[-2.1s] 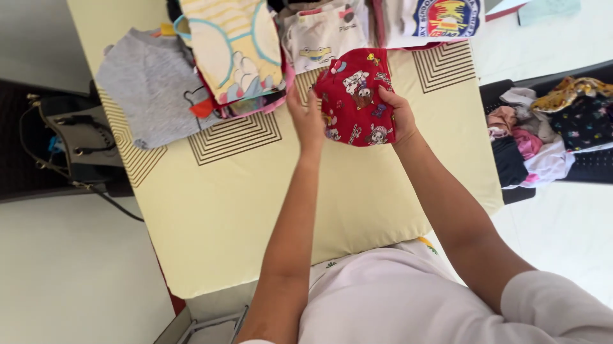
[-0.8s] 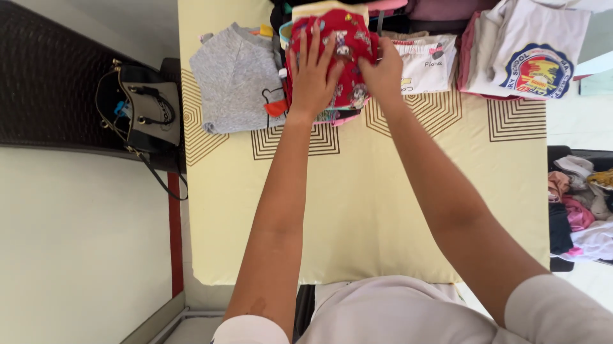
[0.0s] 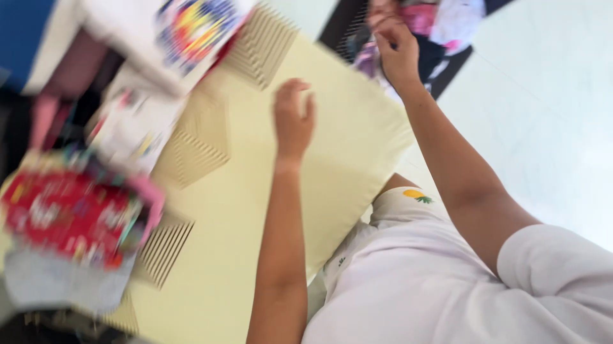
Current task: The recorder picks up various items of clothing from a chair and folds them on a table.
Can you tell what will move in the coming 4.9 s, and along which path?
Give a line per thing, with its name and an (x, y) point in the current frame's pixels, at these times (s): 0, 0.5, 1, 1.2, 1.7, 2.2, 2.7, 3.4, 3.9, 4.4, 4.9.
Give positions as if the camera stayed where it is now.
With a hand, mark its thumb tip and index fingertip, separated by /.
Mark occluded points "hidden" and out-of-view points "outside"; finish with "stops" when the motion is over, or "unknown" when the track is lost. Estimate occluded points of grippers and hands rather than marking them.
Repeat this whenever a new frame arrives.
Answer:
black folded garment: (428, 55) (428, 90) (427, 103) (432, 108) (439, 99) (183, 226) (182, 237) (135, 238) (119, 167) (87, 118) (78, 126)
white shirt with black stripes: hidden hidden hidden hidden hidden hidden (218, 279) (197, 225) (217, 202) stops
purple top with pink trim: hidden hidden hidden hidden hidden (123, 223) (115, 213) stops
left hand: (310, 100)/(304, 91) (408, 93)/(396, 73) (416, 81)/(377, 73) (425, 82)/(386, 83) (432, 71)/(416, 48) (130, 247)/(121, 233) (198, 251)/(165, 247) (185, 255)/(194, 243) (72, 197)/(86, 180) (76, 139)/(65, 148) (61, 154)/(42, 163)
right hand: (376, 41)/(376, 39) (437, 98)/(442, 107) (447, 105)/(445, 110) (449, 108)/(436, 114) (458, 112)/(439, 105) (200, 231)/(207, 212) (221, 235)/(191, 235) (146, 252)/(133, 248) (104, 166)/(102, 154) (62, 113)/(54, 95) (61, 113)/(39, 92)

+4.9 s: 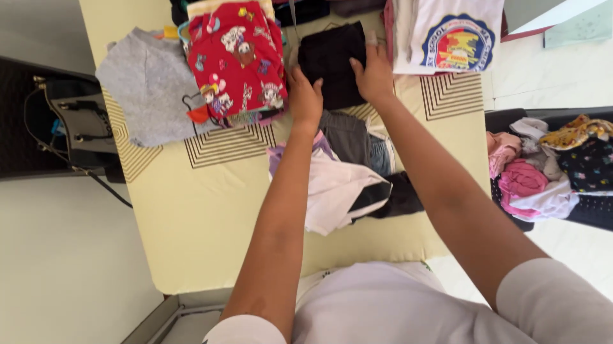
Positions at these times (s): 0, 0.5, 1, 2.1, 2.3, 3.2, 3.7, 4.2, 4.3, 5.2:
black folded garment: (333, 65) (359, 75) stops
white shirt with black stripes: (340, 193) (321, 177) (320, 180) (343, 230) (349, 237) (222, 63) (200, 61) (205, 187) stops
plain white folded garment: hidden hidden hidden hidden hidden (324, 195) (324, 195) (306, 189) (309, 190) (332, 156)
left hand: (320, 79)/(301, 69) (288, 191)/(287, 185) (308, 236)/(313, 213) (346, 257)/(354, 240) (349, 261)/(351, 239) (230, 82)/(207, 64) (245, 48)/(228, 17) (306, 209)/(298, 209) (310, 210)/(304, 209) (261, 128)/(293, 100)
right hand: (355, 57)/(367, 36) (341, 210)/(329, 192) (375, 194)/(354, 179) (395, 223)/(397, 220) (393, 231)/(385, 225) (283, 68)/(288, 48) (256, 41)/(246, 12) (331, 204)/(333, 183) (333, 227)/(317, 202) (342, 147)/(322, 119)

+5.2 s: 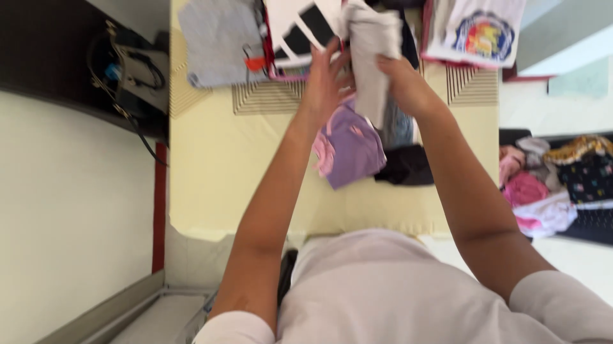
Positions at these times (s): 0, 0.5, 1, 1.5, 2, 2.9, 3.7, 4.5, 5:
plain white folded garment: (372, 57) outside (280, 30) hidden hidden hidden hidden hidden hidden
purple top with pink trim: (350, 145) (350, 145) (328, 104) (338, 69) (329, 101) outside (294, 22) hidden hidden
cream folded top: hidden (332, 117) (332, 117) (332, 117) (296, 120) outside hidden hidden hidden
white BASIC shirt: hidden hidden hidden hidden hidden (350, 92) (334, 87) (294, 59) (301, 99)
left hand: (311, 47)/(335, 40) (287, 54)/(291, 59) (321, 136)/(319, 142) (307, 137)/(302, 141) (315, 132)/(324, 131) outside (334, 105)/(331, 108) (291, 91)/(287, 81) (289, 116)/(281, 109)
right hand: (378, 58)/(363, 41) (323, 50)/(314, 12) (344, 155)/(320, 122) (359, 61)/(353, 70) (340, 162)/(318, 127) (315, 31)/outside (340, 103)/(349, 95) (319, 81)/(314, 69) (322, 113)/(323, 100)

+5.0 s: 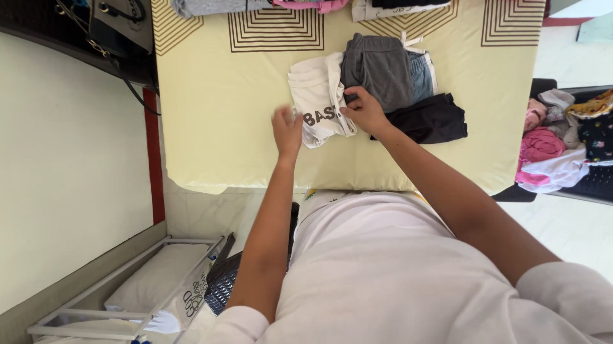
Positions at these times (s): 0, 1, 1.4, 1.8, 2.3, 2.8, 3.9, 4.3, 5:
white BASIC shirt: (320, 100) (348, 70) (302, 113) (311, 104) (326, 130) (342, 146) (347, 129) outside outside
left hand: (304, 112)/(294, 104) (243, 79)/(249, 61) (259, 174)/(267, 163) (258, 137)/(249, 138) (275, 91)/(249, 80) (286, 147)/(279, 144) (337, 131)/(326, 130) outside outside
right hand: (342, 109)/(345, 93) (442, 97)/(448, 93) (356, 163)/(357, 157) (373, 122)/(378, 120) (372, 103)/(385, 95) (402, 140)/(406, 131) (362, 129)/(370, 119) (354, 44)/(323, 19) outside

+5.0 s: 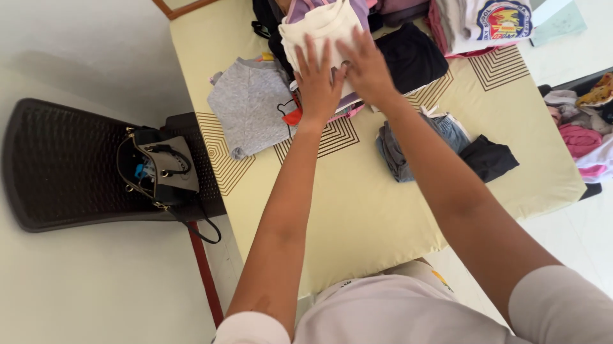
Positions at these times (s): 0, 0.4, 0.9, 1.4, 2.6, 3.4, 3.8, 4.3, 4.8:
white BASIC shirt: (324, 43) (328, 70) (366, 84) stops
gray and denim folded shorts: (421, 143) (421, 143) (394, 153) (433, 19) (415, 82) stops
small black shorts: (488, 158) (488, 158) (488, 158) (488, 158) (408, 173) (385, 163) (402, 149) (395, 162) (421, 79)
left hand: (338, 68)/(319, 41) (330, 65)/(314, 39) (371, 142)/(351, 140) (417, 5)/outside (409, 176)/(403, 157) (373, 133)/(357, 122) (394, 191)/(388, 180) (372, 165)/(352, 155) (402, 89)/(388, 62)
right hand: (350, 66)/(342, 42) (376, 59)/(373, 46) (412, 140)/(440, 130) (444, 17)/(467, 13) (426, 163)/(427, 151) (400, 137)/(412, 127) (440, 187)/(442, 175) (423, 161)/(439, 155) (463, 78)/(474, 73)

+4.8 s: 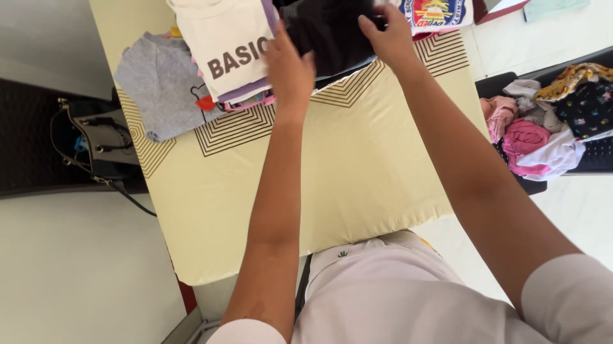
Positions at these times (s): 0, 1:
bright pink garment: (525, 140) (451, 116)
left hand: (302, 46)/(278, 22) (425, 147)/(424, 136)
right hand: (364, 21)/(375, 14) (506, 158)/(502, 158)

